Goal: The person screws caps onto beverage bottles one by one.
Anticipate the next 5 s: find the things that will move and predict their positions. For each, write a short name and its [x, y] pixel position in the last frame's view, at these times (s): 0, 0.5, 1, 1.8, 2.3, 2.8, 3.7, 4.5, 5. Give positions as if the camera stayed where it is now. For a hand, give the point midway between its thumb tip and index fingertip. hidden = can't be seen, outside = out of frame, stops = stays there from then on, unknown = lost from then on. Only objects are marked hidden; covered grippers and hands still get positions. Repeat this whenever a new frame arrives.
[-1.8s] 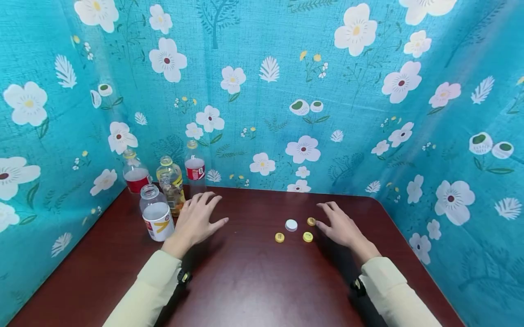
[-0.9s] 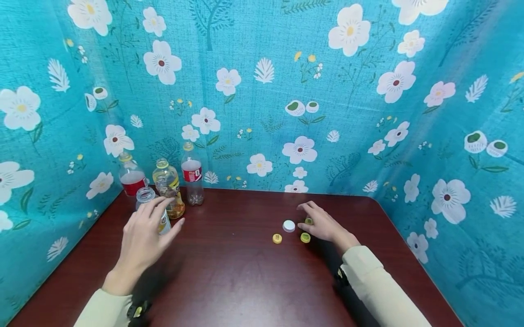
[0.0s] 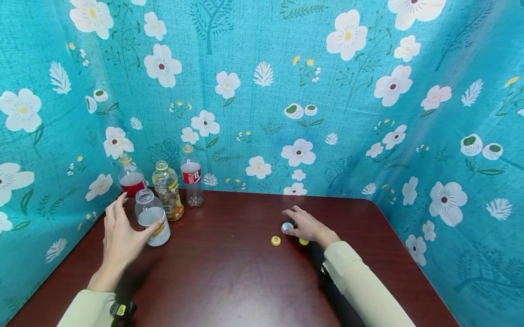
clear plastic bottle with white label: [152, 218] [153, 218] [153, 218] [160, 216] [181, 214] [202, 214] [224, 214] [244, 214] [248, 217]
white bottle cap: [287, 228] [287, 227] [287, 224] [292, 216] [303, 218] [307, 220] [308, 218] [301, 209] [289, 203]
left hand: [145, 207] [147, 203] [154, 205] [164, 201] [186, 198] [209, 201] [232, 203] [254, 204] [259, 207]
right hand: [288, 223] [285, 229] [286, 227] [293, 220] [303, 221] [307, 223] [308, 221] [302, 212] [289, 207]

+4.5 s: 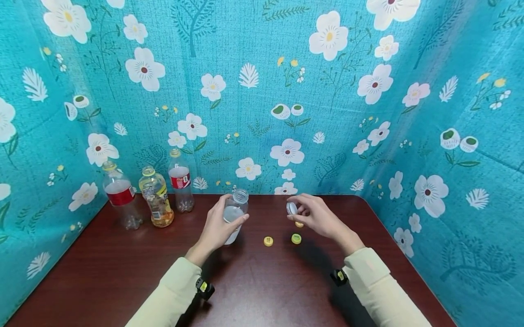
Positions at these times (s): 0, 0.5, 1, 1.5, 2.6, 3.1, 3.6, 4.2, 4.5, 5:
clear plastic bottle with white label: [234, 216] [239, 219] [243, 220] stops
white bottle cap: [292, 208] [279, 203] [263, 194] [253, 194] [250, 196] stops
left hand: [244, 206] [250, 208] [254, 210] stops
right hand: [292, 211] [280, 207] [264, 196] [252, 197] [254, 192] [251, 197] [261, 196] [252, 198] [257, 202] [253, 197]

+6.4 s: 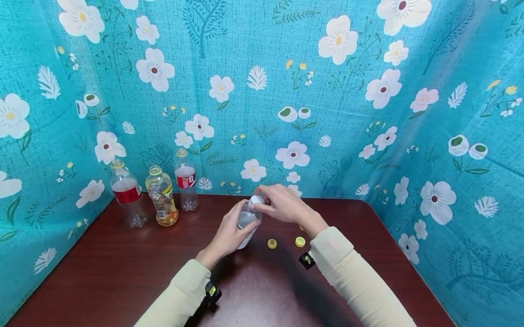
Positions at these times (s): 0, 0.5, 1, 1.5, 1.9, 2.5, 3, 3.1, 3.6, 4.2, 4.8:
clear plastic bottle with white label: [247, 223] [247, 223] [246, 223] [247, 222] [246, 223] [246, 222] [240, 212] [239, 208] [236, 200] [236, 193] [234, 188]
white bottle cap: [255, 201] [255, 200] [255, 201] [255, 201] [253, 199] [253, 199] [243, 187] [241, 185] [236, 177] [235, 171] [234, 167]
left hand: [259, 211] [258, 211] [257, 211] [258, 211] [260, 210] [256, 209] [248, 197] [246, 194] [241, 187] [240, 179] [238, 174]
right hand: [257, 204] [258, 206] [255, 206] [252, 203] [254, 201] [259, 203] [283, 212] [287, 214] [300, 230] [299, 241] [300, 243]

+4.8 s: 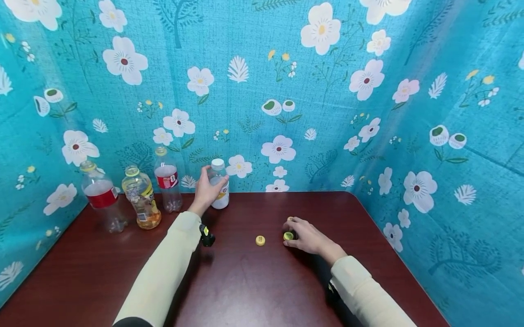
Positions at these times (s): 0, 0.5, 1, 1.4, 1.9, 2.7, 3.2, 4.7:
yellow-labeled iced tea bottle: [141, 197] [141, 197] [141, 197] [141, 197] [141, 197] [141, 197] [142, 198] [174, 208]
lemon-yellow bottle cap: [288, 236] [289, 236] [290, 236] [291, 235] [290, 234] [290, 236] [290, 235] [281, 226]
left hand: [223, 171] [219, 167] [212, 171] [193, 176] [160, 177] [141, 176] [143, 180] [182, 190]
right hand: [288, 238] [289, 238] [290, 238] [291, 236] [292, 236] [290, 237] [292, 236] [281, 227]

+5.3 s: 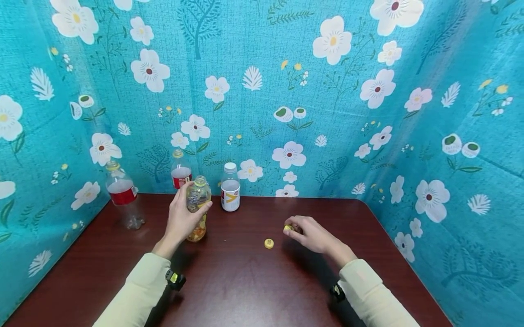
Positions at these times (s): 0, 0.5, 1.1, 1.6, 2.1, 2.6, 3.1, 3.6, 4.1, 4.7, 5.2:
yellow-labeled iced tea bottle: [198, 208] [210, 209] [220, 214] [228, 217] [236, 220] [241, 221] stops
lemon-yellow bottle cap: [287, 228] [283, 221] [274, 213] [270, 204] [265, 193] [256, 193] [254, 195] stops
left hand: [205, 193] [219, 194] [231, 198] [240, 202] [249, 206] [255, 210] stops
right hand: [288, 232] [284, 225] [275, 216] [271, 207] [266, 194] [257, 194] [255, 197] [256, 198] [260, 201] stops

